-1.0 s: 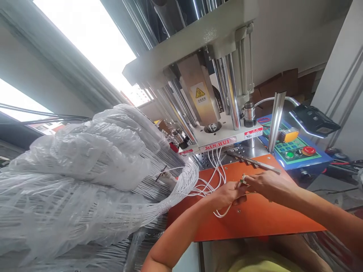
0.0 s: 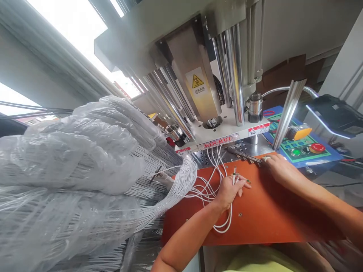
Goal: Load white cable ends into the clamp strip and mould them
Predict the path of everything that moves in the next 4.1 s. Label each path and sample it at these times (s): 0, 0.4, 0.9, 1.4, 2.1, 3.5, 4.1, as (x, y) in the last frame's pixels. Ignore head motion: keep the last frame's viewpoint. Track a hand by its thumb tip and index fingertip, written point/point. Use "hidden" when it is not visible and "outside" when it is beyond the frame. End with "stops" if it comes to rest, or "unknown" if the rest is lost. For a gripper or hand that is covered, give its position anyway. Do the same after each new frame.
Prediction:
long metal clamp strip: (251, 158) (252, 169) (254, 175) stops
bunch of white cables with green ends: (227, 217) (226, 220) (227, 220) (232, 218) (232, 207) stops
left hand: (245, 179)/(246, 182) (249, 186)/(251, 187) (251, 192)/(257, 190) (254, 185)/(256, 184) (243, 174)/(243, 174) (235, 163)/(238, 162) (245, 175)/(239, 179)
right hand: (272, 164)/(264, 163) (263, 182)/(258, 176) (260, 185)/(255, 181) (255, 188)/(254, 181) (254, 187)/(252, 177) (254, 186)/(251, 175) (255, 186)/(252, 173)

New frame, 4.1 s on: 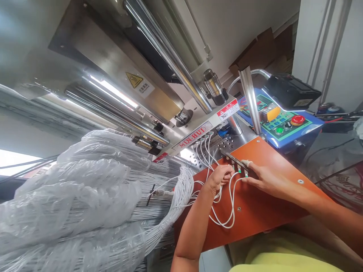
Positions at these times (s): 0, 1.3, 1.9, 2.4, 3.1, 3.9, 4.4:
left hand: (234, 170)/(230, 175) (235, 166)/(232, 170) (234, 166)/(232, 171) (235, 164)/(235, 170) (220, 163)/(222, 159) (228, 162)/(232, 162) (233, 163)/(237, 162)
right hand: (244, 178)/(240, 165) (243, 176)/(241, 164) (244, 176)/(241, 164) (245, 177)/(241, 163) (243, 177)/(241, 163) (244, 176)/(240, 163) (251, 179)/(249, 170)

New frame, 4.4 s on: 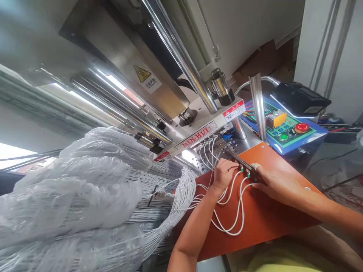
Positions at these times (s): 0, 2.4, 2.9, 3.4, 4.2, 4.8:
long metal clamp strip: (246, 166) (248, 186) stops
long metal clamp strip: hidden (214, 139) (215, 138) (222, 141) (208, 163) (208, 169)
bunch of white cables with green ends: (209, 156) (216, 163) (212, 164) (206, 173) (215, 183) (219, 185)
left hand: (238, 166)/(242, 166) (204, 149)/(212, 149) (208, 146)/(215, 150) (206, 168)/(218, 171) (212, 174)/(229, 186) (212, 173)/(214, 179)
right hand: (257, 183)/(254, 174) (213, 135)/(212, 133) (209, 130)/(209, 126) (223, 142)/(226, 142) (216, 182)/(206, 173) (220, 169)/(226, 172)

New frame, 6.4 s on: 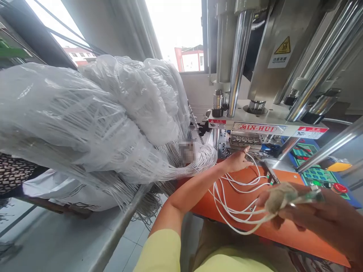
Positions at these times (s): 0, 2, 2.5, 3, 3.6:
long metal clamp strip: (273, 178) (281, 169) (247, 140) (245, 138) (248, 140)
bunch of white cables with green ends: (245, 185) (252, 190) (241, 170) (240, 167) (240, 167)
right hand: (280, 212)/(272, 215) (291, 170)/(278, 167) (257, 142)/(251, 141) (258, 139)/(255, 137) (260, 154)/(258, 150)

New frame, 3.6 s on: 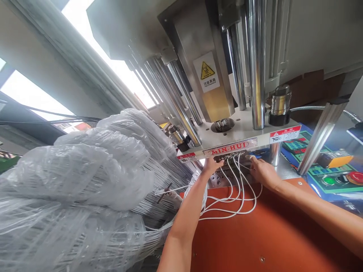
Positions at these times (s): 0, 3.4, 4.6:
left hand: (223, 162)/(222, 155) (224, 154)/(223, 150) (223, 165)/(228, 157)
right hand: (254, 168)/(250, 162) (240, 154)/(241, 154) (241, 158)/(231, 154)

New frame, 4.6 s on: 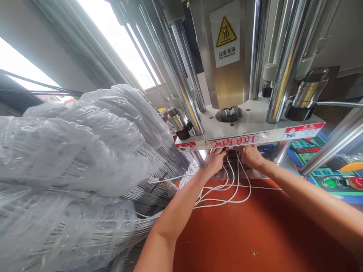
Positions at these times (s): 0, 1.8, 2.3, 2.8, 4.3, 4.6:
left hand: (222, 159)/(229, 151) (238, 157)/(243, 151) (238, 157)/(243, 150) (218, 156)/(223, 151) (224, 148)/(221, 150) (228, 149)/(222, 146)

